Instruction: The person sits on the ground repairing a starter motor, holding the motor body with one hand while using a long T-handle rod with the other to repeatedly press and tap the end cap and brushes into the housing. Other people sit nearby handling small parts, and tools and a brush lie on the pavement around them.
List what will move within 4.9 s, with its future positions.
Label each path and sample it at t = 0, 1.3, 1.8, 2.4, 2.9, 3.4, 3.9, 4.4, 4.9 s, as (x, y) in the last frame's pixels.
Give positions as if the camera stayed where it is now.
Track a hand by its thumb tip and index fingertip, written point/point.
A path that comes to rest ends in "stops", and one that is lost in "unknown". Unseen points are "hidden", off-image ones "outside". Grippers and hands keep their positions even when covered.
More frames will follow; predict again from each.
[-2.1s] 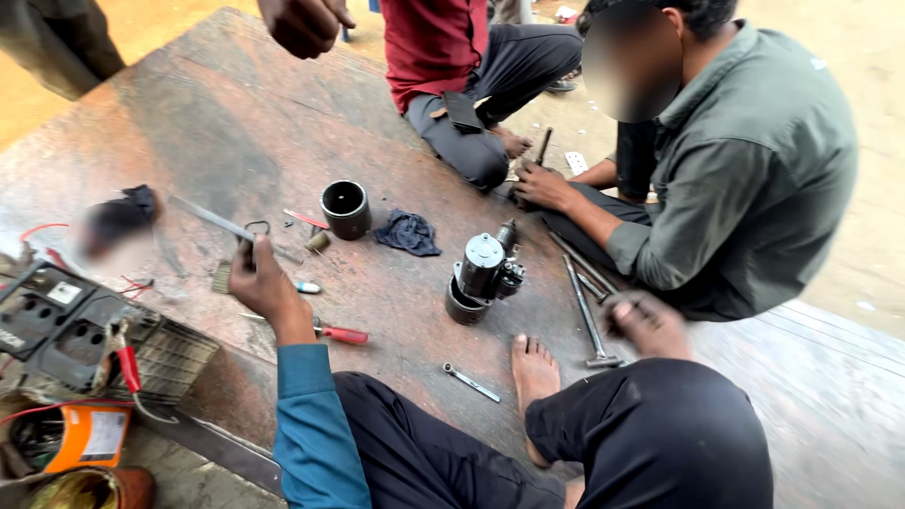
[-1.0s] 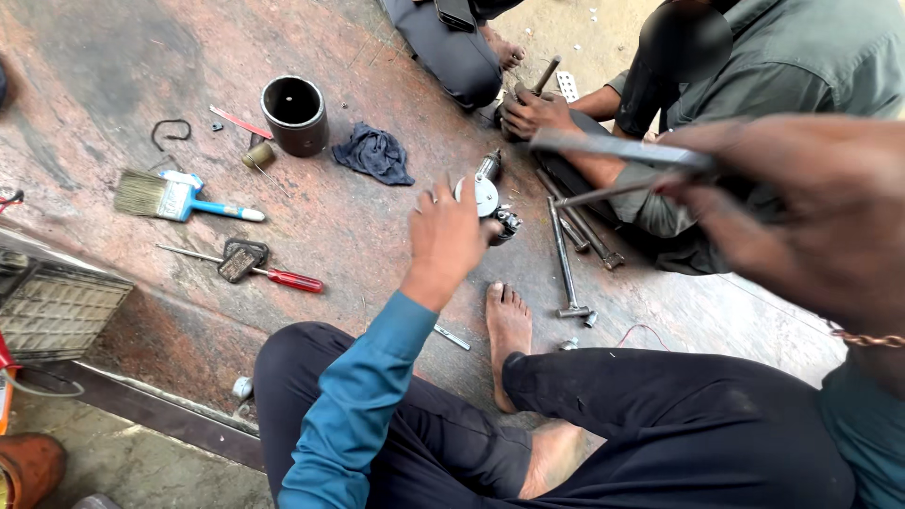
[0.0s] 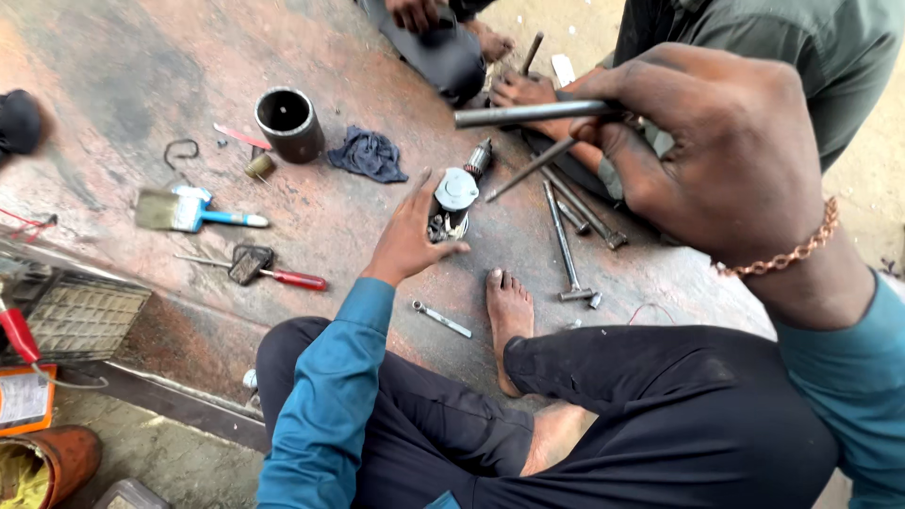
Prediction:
long T-handle socket wrench: (559, 147) (538, 127) (539, 132) (540, 137) (548, 141) (542, 135) (536, 140) (520, 127) (562, 117)
starter motor with silver end cap: (452, 204) (466, 208) (466, 208) (463, 213) (461, 217) (464, 215) (465, 207) stops
left hand: (466, 249)/(438, 172) (470, 240)/(452, 178) (463, 242)/(449, 180) (455, 248)/(445, 183) (455, 253)/(443, 189) (458, 248)/(448, 189) (459, 240)/(448, 179) (459, 235)/(452, 176) (465, 235)/(457, 174)
right hand: (604, 123)/(582, 97) (564, 133)/(589, 77) unknown

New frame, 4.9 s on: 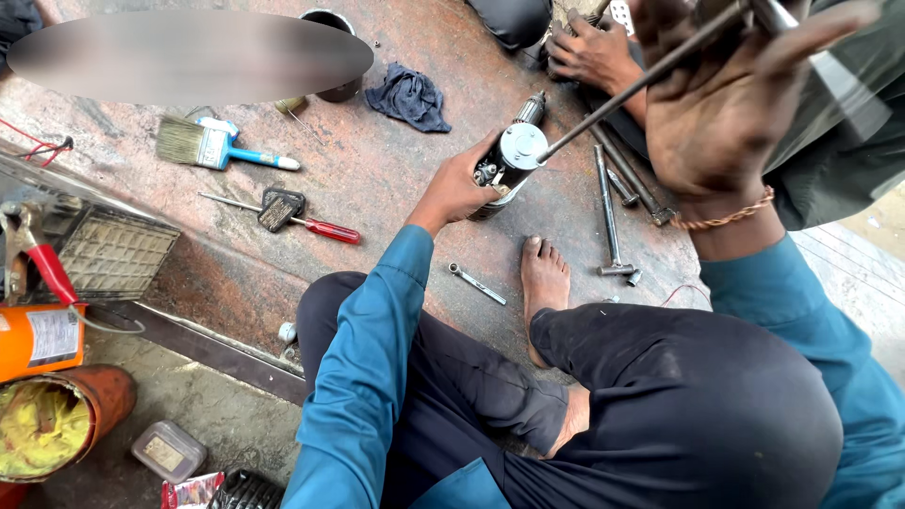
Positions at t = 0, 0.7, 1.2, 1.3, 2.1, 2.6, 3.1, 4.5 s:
long T-handle socket wrench: (658, 71) (604, 79) (632, 101) (624, 89) (665, 91) (635, 82) (666, 56) (660, 67)
left hand: (500, 195)/(499, 127) (499, 195)/(501, 127) (505, 198)/(504, 129) (510, 200)/(500, 121) (545, 166)/(585, 105) (561, 155)/(552, 133) (571, 159)/(574, 125) (558, 153)/(582, 124)
right hand: (780, 26)/(711, 58) (608, 83)/(623, 53) outside outside/(704, 17) outside/(707, 36) (690, 3)/outside (655, 74)/(650, 58) (630, 93)/(608, 78)

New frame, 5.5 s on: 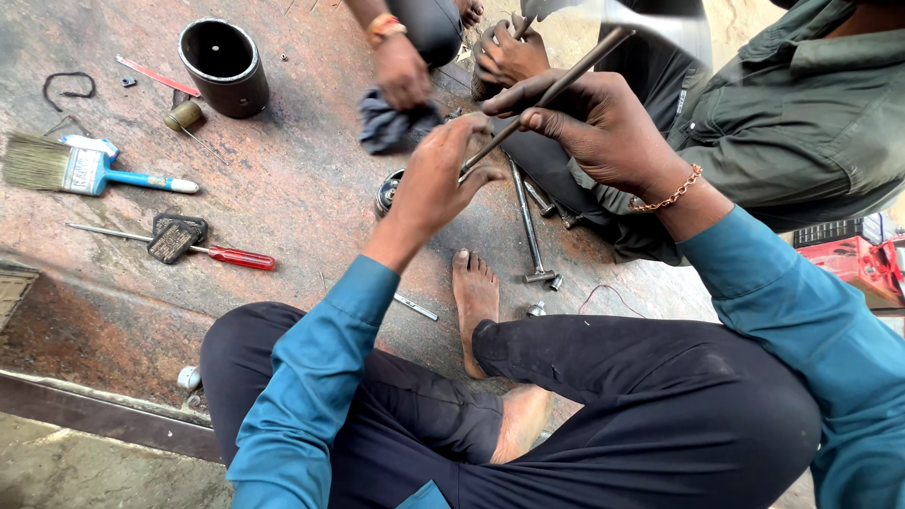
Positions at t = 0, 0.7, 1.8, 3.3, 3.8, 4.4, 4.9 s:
long T-handle socket wrench: (552, 96) (549, 94) (556, 84) (549, 40) (528, 48) (488, 59) (471, 67)
left hand: (490, 173)/(481, 134) (463, 128)/(463, 113) (480, 171)/(473, 152) (446, 189)/(433, 117) (442, 161)/(432, 137) (434, 146)/(428, 139) (435, 158)/(425, 137)
right hand: (526, 119)/(502, 106) (524, 114)/(499, 105) (527, 109)/(504, 101) (580, 11)/(560, 12) (544, 24)/(523, 16) (498, 99)/(502, 78) (461, 27)/outside

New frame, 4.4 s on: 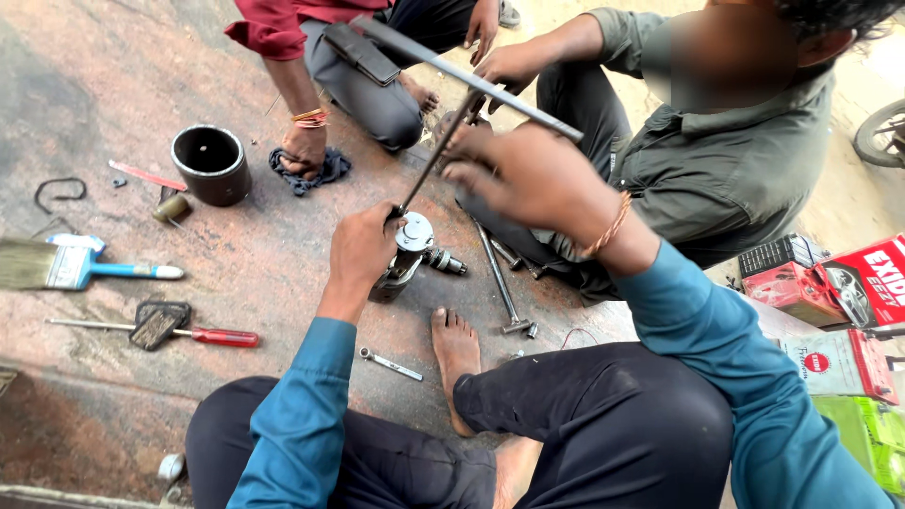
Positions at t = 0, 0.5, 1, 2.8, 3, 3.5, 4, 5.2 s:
long T-handle socket wrench: (441, 146) (427, 154) (432, 146) (433, 140) (419, 135) (437, 136) (428, 163) (449, 140)
starter motor with silver end cap: (404, 250) (405, 255) (398, 253) (388, 263) (391, 261) (397, 256) stops
left hand: (402, 219)/(396, 213) (404, 229)/(393, 212) (402, 296)/(384, 225) (377, 295)/(384, 232) (383, 290)/(385, 230) (405, 287)/(394, 213) (404, 276)/(390, 213) (404, 274)/(392, 210)
right hand: (452, 179)/(454, 162) (415, 128)/(441, 25) (425, 116)/(436, 47) outside/(474, 63) (432, 58)/(435, 69) (460, 69)/(450, 75) (416, 129)/(458, 51) (456, 106)/(463, 49)

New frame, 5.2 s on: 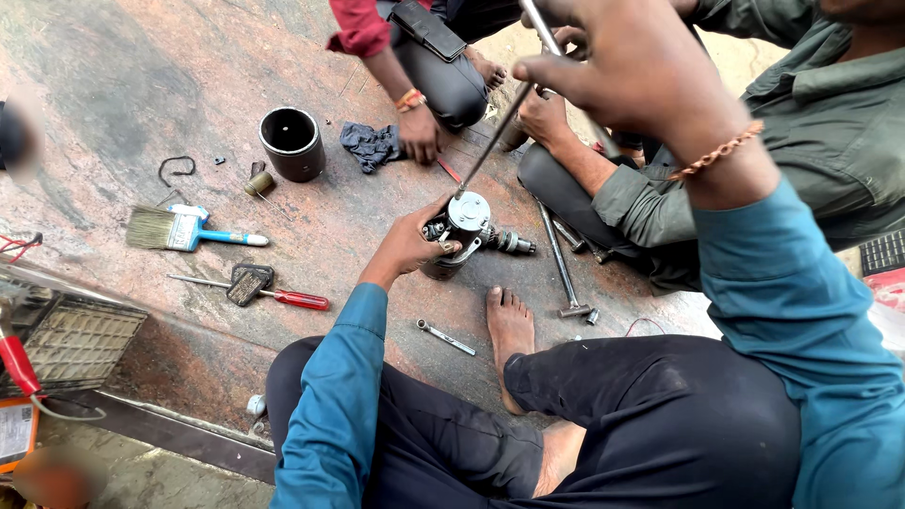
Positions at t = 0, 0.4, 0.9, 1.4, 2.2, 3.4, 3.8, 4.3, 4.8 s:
long T-handle socket wrench: (512, 110) (493, 100) (514, 114) (490, 100) (483, 97) (519, 104) (501, 119) (507, 121) (512, 127)
left hand: (464, 249)/(455, 185) (467, 250)/(458, 185) (470, 254)/(461, 185) (470, 252)/(458, 188) (472, 252)/(460, 186) (457, 195)/(473, 172) (480, 188)/(457, 175) (473, 200)/(462, 184) (470, 197)/(476, 174)
right hand: (520, 74)/(530, 12) (494, 82)/(486, 51) outside/(534, 23) (534, 47)/outside (525, 24)/(478, 32) (526, 33)/(488, 103) (513, 61)/(475, 118) (503, 79)/(479, 115) (520, 66)/(476, 127)

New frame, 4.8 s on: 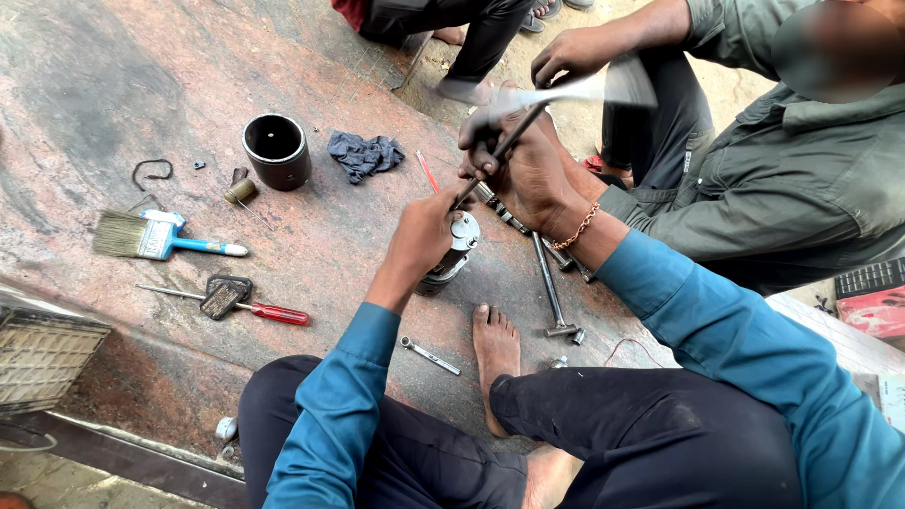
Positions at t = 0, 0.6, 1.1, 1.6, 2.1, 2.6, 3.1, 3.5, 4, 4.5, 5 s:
long T-handle socket wrench: (505, 146) (507, 135) (507, 132) (506, 128) (481, 162) (494, 131) (487, 118) (506, 141) (497, 129) (503, 145) (509, 132)
left hand: (460, 212)/(466, 189) (463, 213)/(456, 201) (454, 215)/(466, 187) (465, 216)/(463, 172) (473, 218)/(449, 168) (458, 211)/(460, 195) (460, 208)/(462, 178) (476, 213)/(450, 185) (473, 214)/(449, 196) (473, 215)/(452, 199) (472, 213)/(460, 195)
right hand: (515, 86)/(469, 144) (520, 84)/(476, 139) (514, 89)/(474, 140) (513, 88)/(473, 139) (516, 85)/(471, 141) (540, 86)/(475, 121) (491, 111)/(460, 117) (487, 121)/(464, 122) (464, 136)/(453, 130) (462, 146)/(452, 139) (460, 147)/(453, 145)

